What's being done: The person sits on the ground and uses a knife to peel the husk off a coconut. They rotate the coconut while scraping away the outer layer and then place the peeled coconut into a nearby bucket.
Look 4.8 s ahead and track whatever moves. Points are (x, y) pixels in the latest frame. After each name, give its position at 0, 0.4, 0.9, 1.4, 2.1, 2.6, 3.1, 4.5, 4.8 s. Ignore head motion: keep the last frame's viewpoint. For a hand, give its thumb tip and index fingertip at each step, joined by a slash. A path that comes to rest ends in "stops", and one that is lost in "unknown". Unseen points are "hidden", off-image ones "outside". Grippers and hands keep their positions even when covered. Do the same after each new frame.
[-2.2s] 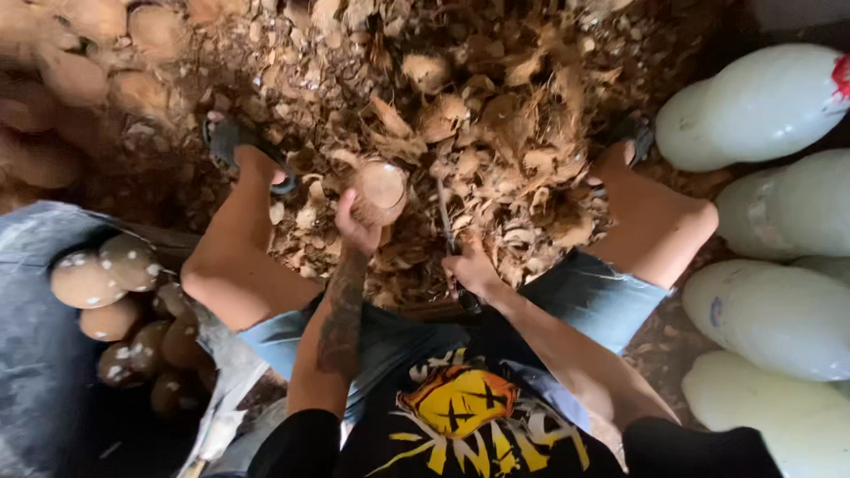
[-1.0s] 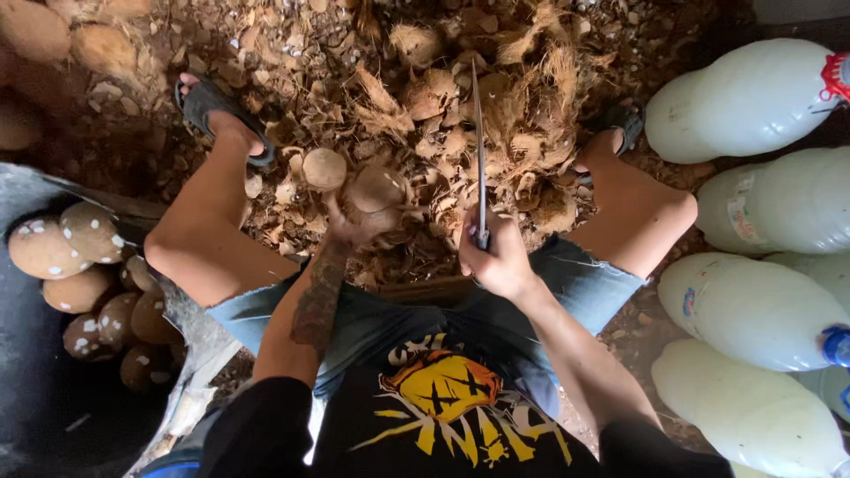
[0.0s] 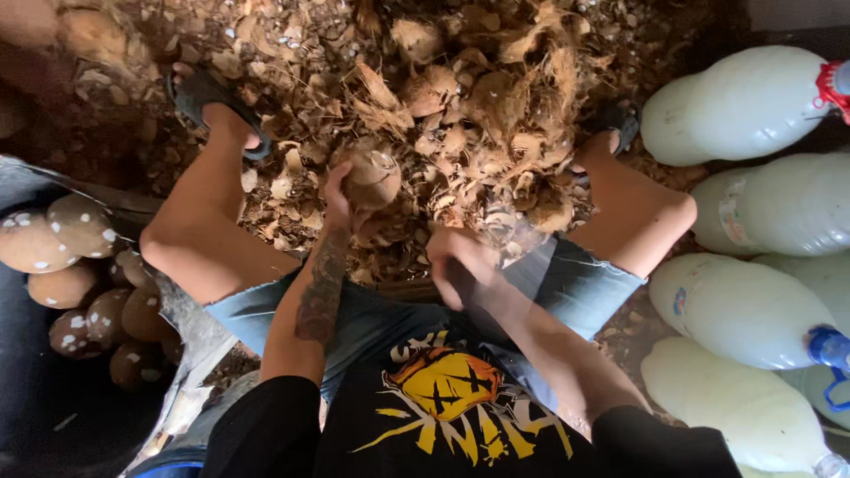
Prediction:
large curved knife with dark handle: (511, 276) (476, 209) (434, 189) (441, 216) (424, 188) (432, 219) (405, 205) (432, 216) (529, 218)
right hand: (424, 274)/(425, 264) (449, 253)/(451, 251) (438, 257)/(441, 262) (429, 265)/(439, 252) (433, 257)/(436, 245) (426, 266)/(426, 261) (417, 257)/(426, 265) (427, 270)/(431, 262) (437, 269)/(443, 261)

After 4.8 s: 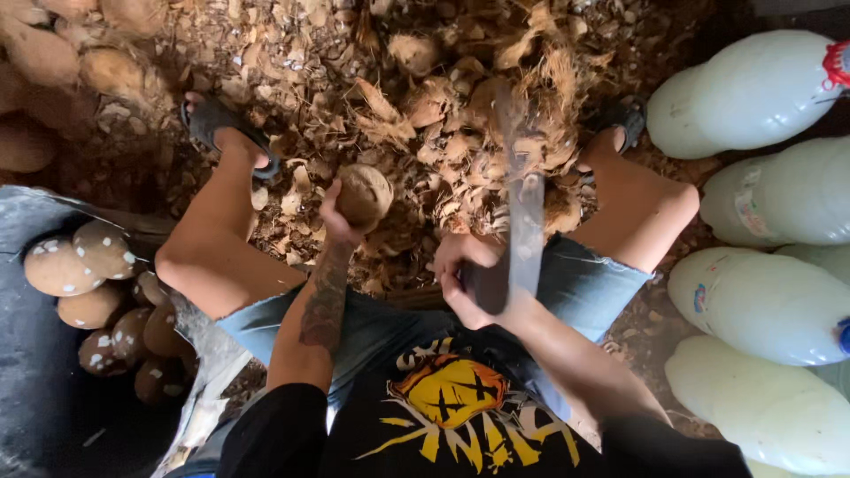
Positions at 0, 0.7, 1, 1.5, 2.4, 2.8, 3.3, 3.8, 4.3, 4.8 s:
brown coconut: (363, 195) (373, 187) (371, 186) (373, 182) (368, 193) (363, 194) (370, 180) (368, 178) (375, 195) (362, 186)
large curved knife with dark handle: (522, 219) (442, 209) (431, 223) (404, 207) (429, 198) (427, 225) (495, 186) (422, 194) (411, 226) (514, 249)
left hand: (340, 177)/(356, 181) (351, 173)/(369, 165) (328, 182)/(330, 163) (346, 162)/(363, 166) (344, 170)/(362, 166) (337, 174)/(344, 171) (340, 146)/(362, 157) (363, 180)/(368, 168) (349, 175)/(368, 169) (331, 159)/(363, 167)
right hand: (434, 274)/(440, 267) (427, 278)/(422, 241) (426, 275)/(428, 273) (419, 272)/(420, 249) (439, 274)/(439, 265) (431, 275)/(434, 281) (452, 281)/(456, 296) (446, 268)/(439, 252) (430, 283)/(440, 298) (412, 293)/(415, 290)

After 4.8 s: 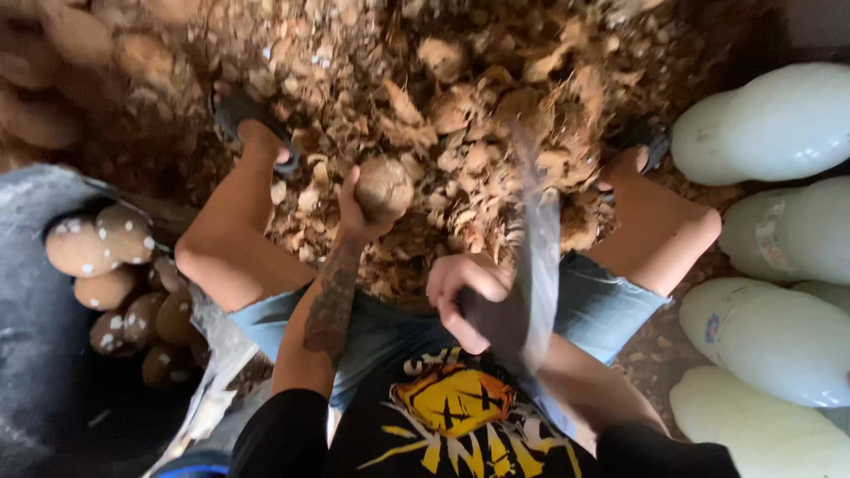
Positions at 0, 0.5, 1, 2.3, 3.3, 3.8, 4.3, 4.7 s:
brown coconut: (382, 189) (401, 196) (398, 197) (387, 194) (392, 196) (387, 186) stops
large curved knife with dark handle: (535, 266) (450, 223) (452, 203) (475, 231) (445, 230) (433, 227) (458, 225) (468, 216)
left hand: (354, 160)/(384, 169) (372, 165)/(388, 169) (381, 174)/(401, 175) (362, 173)/(383, 177) (374, 173)/(381, 167) (363, 164)/(381, 166) (363, 165)/(383, 174) (360, 168)/(389, 173)
right hand: (429, 301)/(432, 299) (452, 284)/(459, 286) (455, 277)/(460, 280) (450, 277)/(446, 275) (448, 284)/(453, 289) (443, 275)/(442, 267) (438, 272)/(441, 247) (455, 271)/(455, 269)

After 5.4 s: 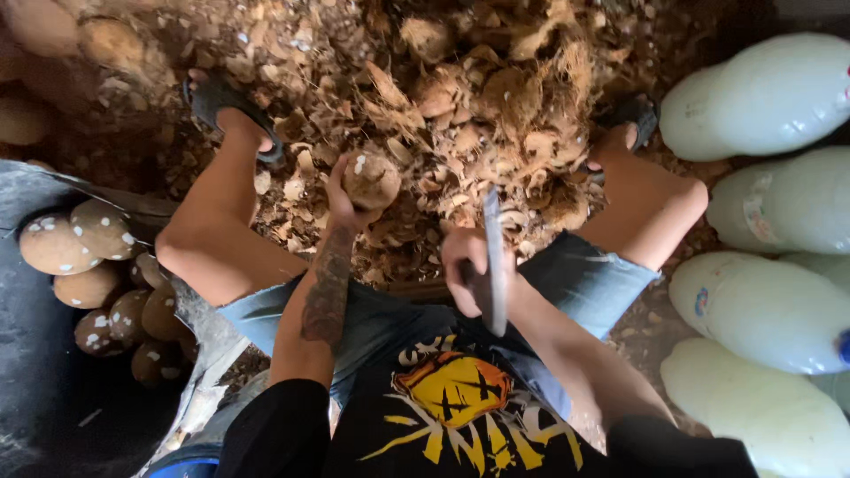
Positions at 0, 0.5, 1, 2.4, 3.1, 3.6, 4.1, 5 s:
brown coconut: (371, 181) (368, 170) (349, 156) (372, 184) (366, 180) (367, 178) stops
large curved knife with dark handle: (493, 266) (403, 213) (396, 213) (433, 215) (443, 213) (536, 272) (437, 225) (438, 202)
left hand: (342, 159)/(371, 160) (334, 147)/(358, 146) (328, 145)/(356, 140) (360, 176)/(368, 152) (335, 154)/(364, 153) (328, 163)/(362, 158) (349, 153)/(366, 150) (352, 156)/(373, 161)
right hand: (434, 270)/(436, 257) (415, 286)/(413, 284) (418, 292)/(424, 274) (449, 271)/(450, 273) (439, 264)/(451, 263) (446, 285)/(463, 294) (427, 269)/(436, 248) (436, 276)/(435, 277)

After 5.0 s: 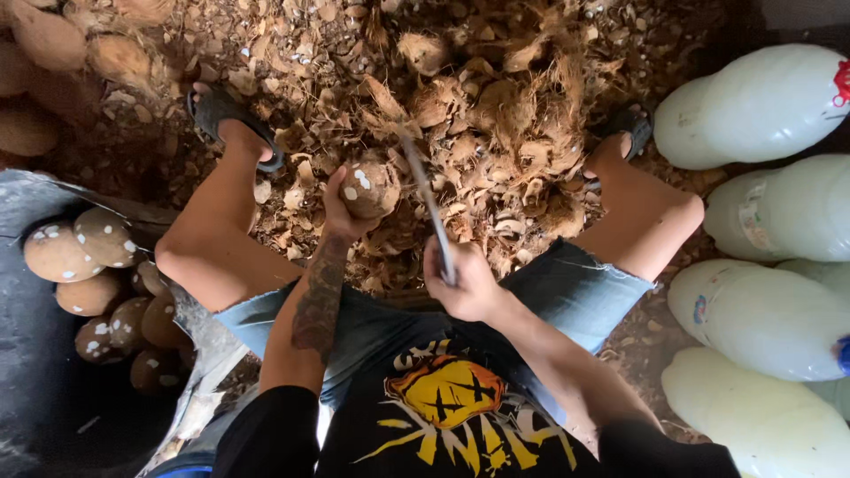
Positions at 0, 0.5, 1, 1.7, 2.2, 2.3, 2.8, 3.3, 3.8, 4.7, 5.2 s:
large curved knife with dark handle: (432, 210) (431, 212) (423, 230) (432, 239) (498, 294) (410, 224) (455, 238) (439, 199) (428, 223) (401, 218) (415, 226)
left hand: (349, 166)/(369, 171) (358, 175)/(375, 165) (354, 166)/(369, 166) (348, 174)/(368, 166) (337, 172)/(358, 167) (339, 167)/(363, 163) (332, 168)/(353, 159) (310, 167)/(343, 163) (360, 175)/(371, 176) (361, 175)/(372, 168) (350, 170)/(369, 167)
right hand: (430, 282)/(429, 283) (434, 263)/(437, 271) (436, 287)/(436, 290) (463, 268)/(438, 278) (433, 275)/(437, 283) (421, 270)/(426, 261) (411, 286)/(411, 290) (443, 251)/(439, 261) (431, 276)/(429, 254) (424, 288)/(418, 275) (424, 295)/(426, 297)

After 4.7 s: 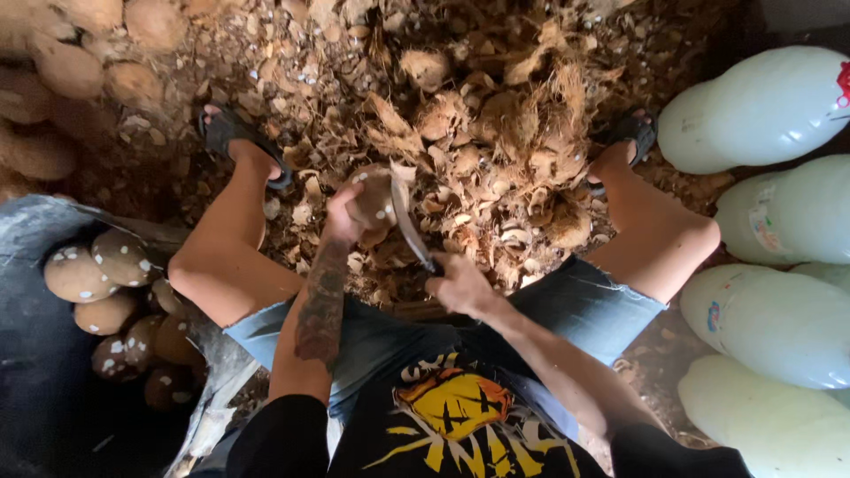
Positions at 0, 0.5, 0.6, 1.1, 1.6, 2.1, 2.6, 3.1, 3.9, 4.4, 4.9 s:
brown coconut: (375, 199) (377, 203) (376, 197) (370, 196) (383, 199) (382, 202) (377, 195) (375, 193) (384, 205) (376, 196) (364, 184)
large curved knife with dark handle: (408, 226) (422, 233) (472, 246) (435, 219) (435, 225) (547, 375) (501, 246) (411, 226) (430, 234) (482, 302) (401, 234)
left hand: (368, 184)/(378, 177) (357, 179)/(375, 176) (356, 178)/(374, 175) (358, 182)/(369, 187) (371, 183)/(377, 185) (362, 183)/(384, 190) (351, 177)/(380, 178) (348, 173)/(374, 168) (383, 197)/(381, 167) (353, 166)/(371, 179) (341, 156)/(358, 159)
right hand: (433, 295)/(426, 282) (433, 302)/(434, 304) (439, 314)/(432, 312) (439, 284)/(447, 290) (436, 287)/(436, 276) (446, 292)/(447, 304) (449, 292)/(452, 251) (433, 283)/(437, 282) (430, 281)/(435, 288) (442, 283)/(442, 285) (416, 301)/(420, 292)

